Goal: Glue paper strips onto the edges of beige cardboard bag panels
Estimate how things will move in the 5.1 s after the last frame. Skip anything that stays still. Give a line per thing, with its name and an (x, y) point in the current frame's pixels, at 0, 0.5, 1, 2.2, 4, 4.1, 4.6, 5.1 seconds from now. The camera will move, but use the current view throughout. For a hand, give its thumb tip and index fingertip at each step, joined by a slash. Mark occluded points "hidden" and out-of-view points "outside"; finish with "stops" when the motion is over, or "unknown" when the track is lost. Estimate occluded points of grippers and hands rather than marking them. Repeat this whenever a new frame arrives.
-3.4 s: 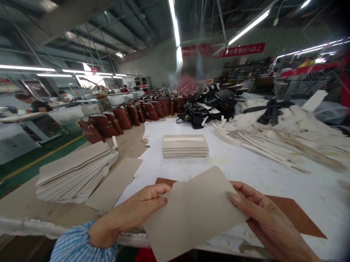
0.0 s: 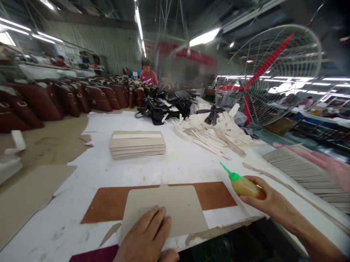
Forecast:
glue bottle with green nozzle: (246, 188) (236, 209) (236, 211) (227, 206) (219, 203) (219, 201) (224, 203) (204, 205)
left hand: (170, 248)/(169, 218) (180, 255)/(172, 221) (180, 256)/(172, 222) (182, 257)/(173, 223) (180, 255)/(172, 222) (180, 256)/(172, 223) (181, 256)/(173, 223) (134, 240)/(140, 232)
right hand: (240, 193)/(242, 179) (234, 212)/(235, 197) (226, 213)/(233, 201) (215, 203)/(222, 199) (208, 201)/(214, 200) (208, 200)/(213, 198) (212, 200)/(219, 199) unknown

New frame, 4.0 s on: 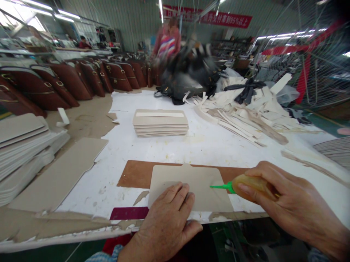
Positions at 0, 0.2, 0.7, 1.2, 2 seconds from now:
glue bottle with green nozzle: (253, 188) (253, 186) (261, 189) (234, 187) (195, 185)
left hand: (203, 225)/(195, 197) (203, 226)/(194, 197) (203, 226)/(195, 198) (161, 206)/(166, 200) (157, 202)/(161, 197)

